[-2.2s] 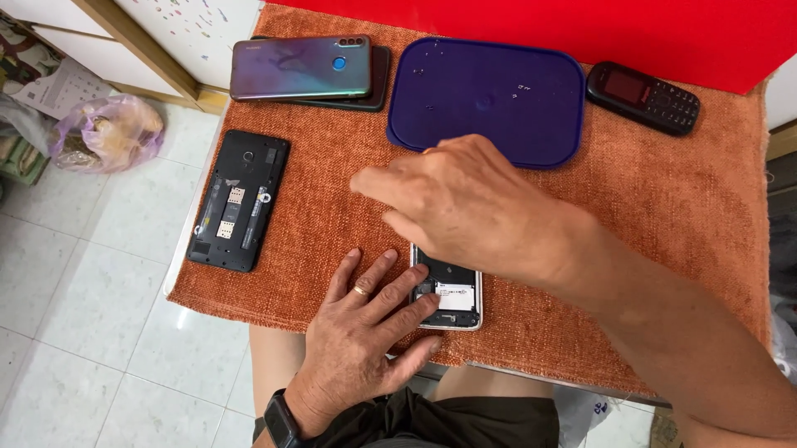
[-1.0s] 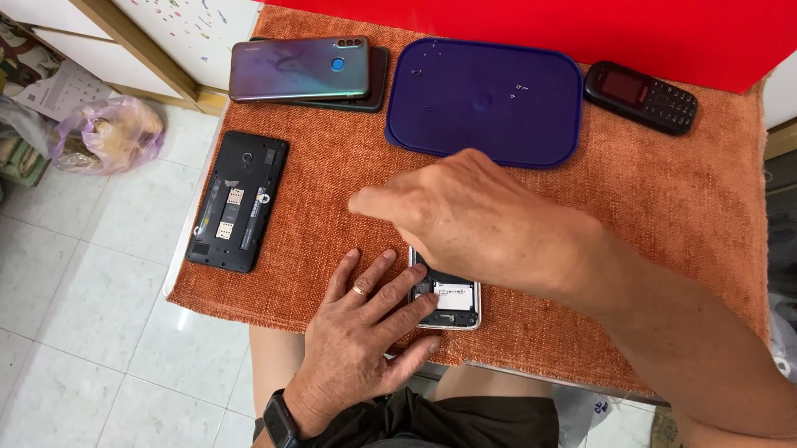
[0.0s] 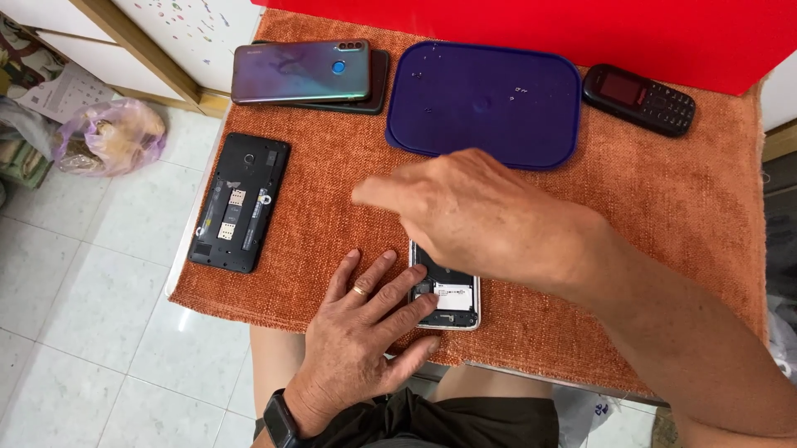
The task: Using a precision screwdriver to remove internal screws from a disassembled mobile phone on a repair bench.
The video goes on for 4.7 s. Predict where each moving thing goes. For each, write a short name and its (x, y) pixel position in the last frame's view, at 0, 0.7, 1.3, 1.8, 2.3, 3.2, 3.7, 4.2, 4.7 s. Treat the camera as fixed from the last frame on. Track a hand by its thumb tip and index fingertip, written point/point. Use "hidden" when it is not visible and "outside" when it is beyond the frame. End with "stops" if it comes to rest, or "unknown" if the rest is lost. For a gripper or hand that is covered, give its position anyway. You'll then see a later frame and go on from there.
right hand: (420, 197)/(363, 203) (412, 186)/(382, 199) (392, 195)/(386, 204) (414, 192)/(379, 202) (389, 206)/(397, 206) (396, 195)/(388, 217) (424, 200)/(375, 216) (385, 189)/(390, 199) (415, 194)/(367, 203)

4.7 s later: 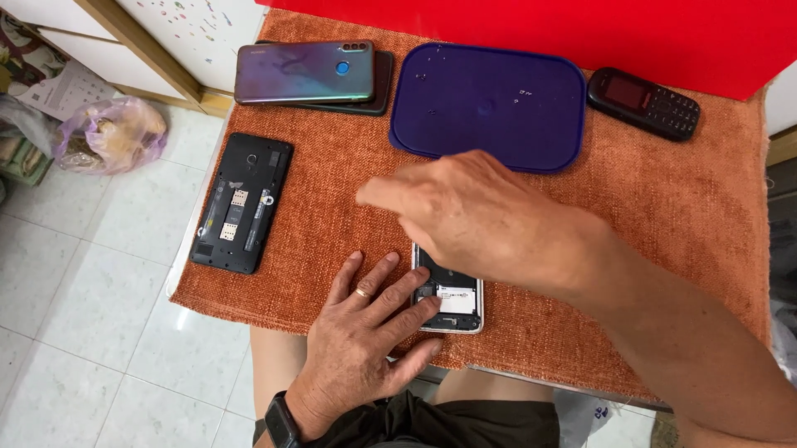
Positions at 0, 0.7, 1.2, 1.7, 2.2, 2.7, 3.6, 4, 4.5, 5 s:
right hand: (419, 197)/(371, 205) (411, 206)/(364, 191) (386, 198)/(400, 193) (390, 198)/(401, 194) (414, 196)/(356, 200) (418, 213)/(353, 211) (389, 202)/(389, 204) (391, 196)/(404, 199) (423, 206)/(352, 190) (392, 212)/(355, 188)

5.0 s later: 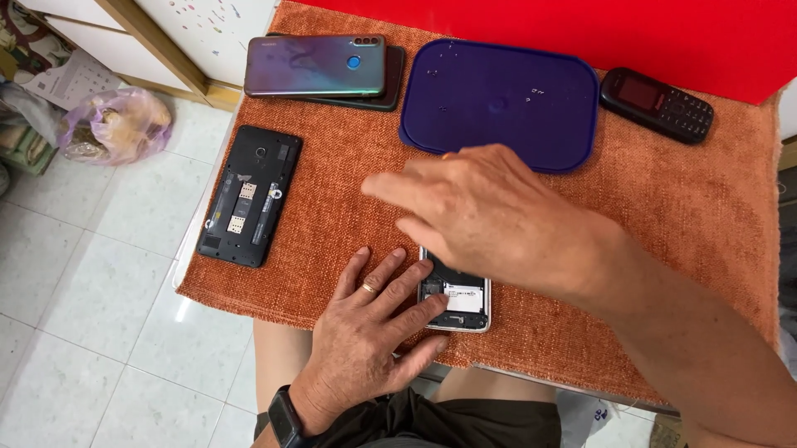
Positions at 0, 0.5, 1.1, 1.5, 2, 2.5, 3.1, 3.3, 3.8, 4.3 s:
right hand: (402, 209)/(366, 185) (416, 197)/(361, 184) (405, 198)/(406, 185) (397, 199)/(399, 195) (416, 214)/(386, 214) (407, 197)/(401, 198) (431, 211)/(371, 198) (404, 189)/(403, 178) (422, 199)/(375, 168) (417, 204)/(375, 181)

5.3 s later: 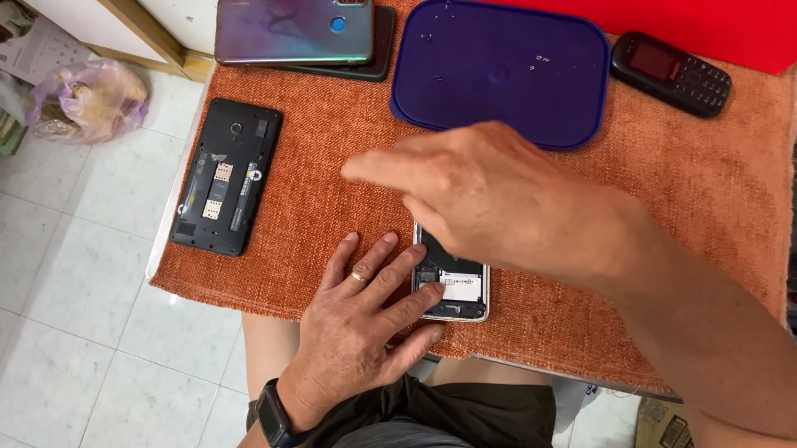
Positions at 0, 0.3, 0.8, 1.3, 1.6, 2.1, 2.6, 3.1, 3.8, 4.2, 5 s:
right hand: (415, 186)/(347, 169) (404, 183)/(351, 170) (398, 183)/(356, 159) (423, 169)/(358, 158) (414, 163)/(390, 161) (417, 183)/(383, 192) (396, 158)/(404, 177) (391, 159)/(396, 164) (428, 192)/(354, 183) (412, 187)/(349, 148) (400, 175)/(354, 152)

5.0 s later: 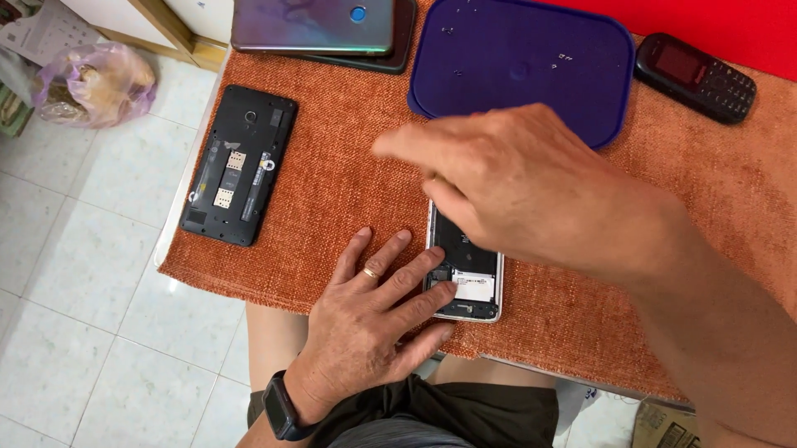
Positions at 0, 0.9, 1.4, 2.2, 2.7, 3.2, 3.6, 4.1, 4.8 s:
left hand: (456, 325)/(452, 286) (458, 322)/(455, 287) (456, 322)/(455, 286) (458, 324)/(456, 284) (469, 347)/(460, 289) (464, 327)/(457, 285) (459, 323)/(458, 284) stops
right hand: (423, 171)/(376, 146) (418, 172)/(404, 150) (437, 183)/(356, 159) (438, 175)/(377, 158) (424, 164)/(410, 160) (440, 177)/(369, 157) (401, 164)/(391, 157) (434, 186)/(367, 159) (432, 175)/(377, 152)

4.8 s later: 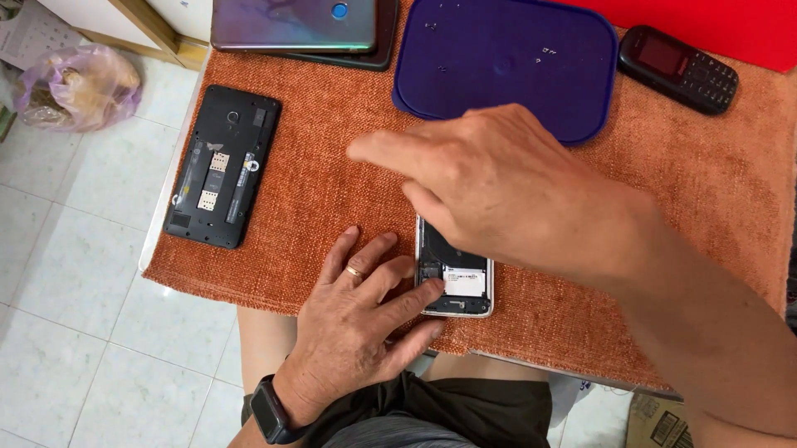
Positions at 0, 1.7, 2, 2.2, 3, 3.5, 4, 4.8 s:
gold precision screwdriver: hidden (467, 174) hidden hidden hidden (411, 180) hidden hidden
right hand: (416, 172)/(359, 150) (438, 177)/(397, 127) (389, 178)/(384, 156) (404, 188)/(345, 168) (386, 174)/(399, 169) (387, 169)/(359, 145) (410, 183)/(332, 157) (393, 165)/(353, 159)

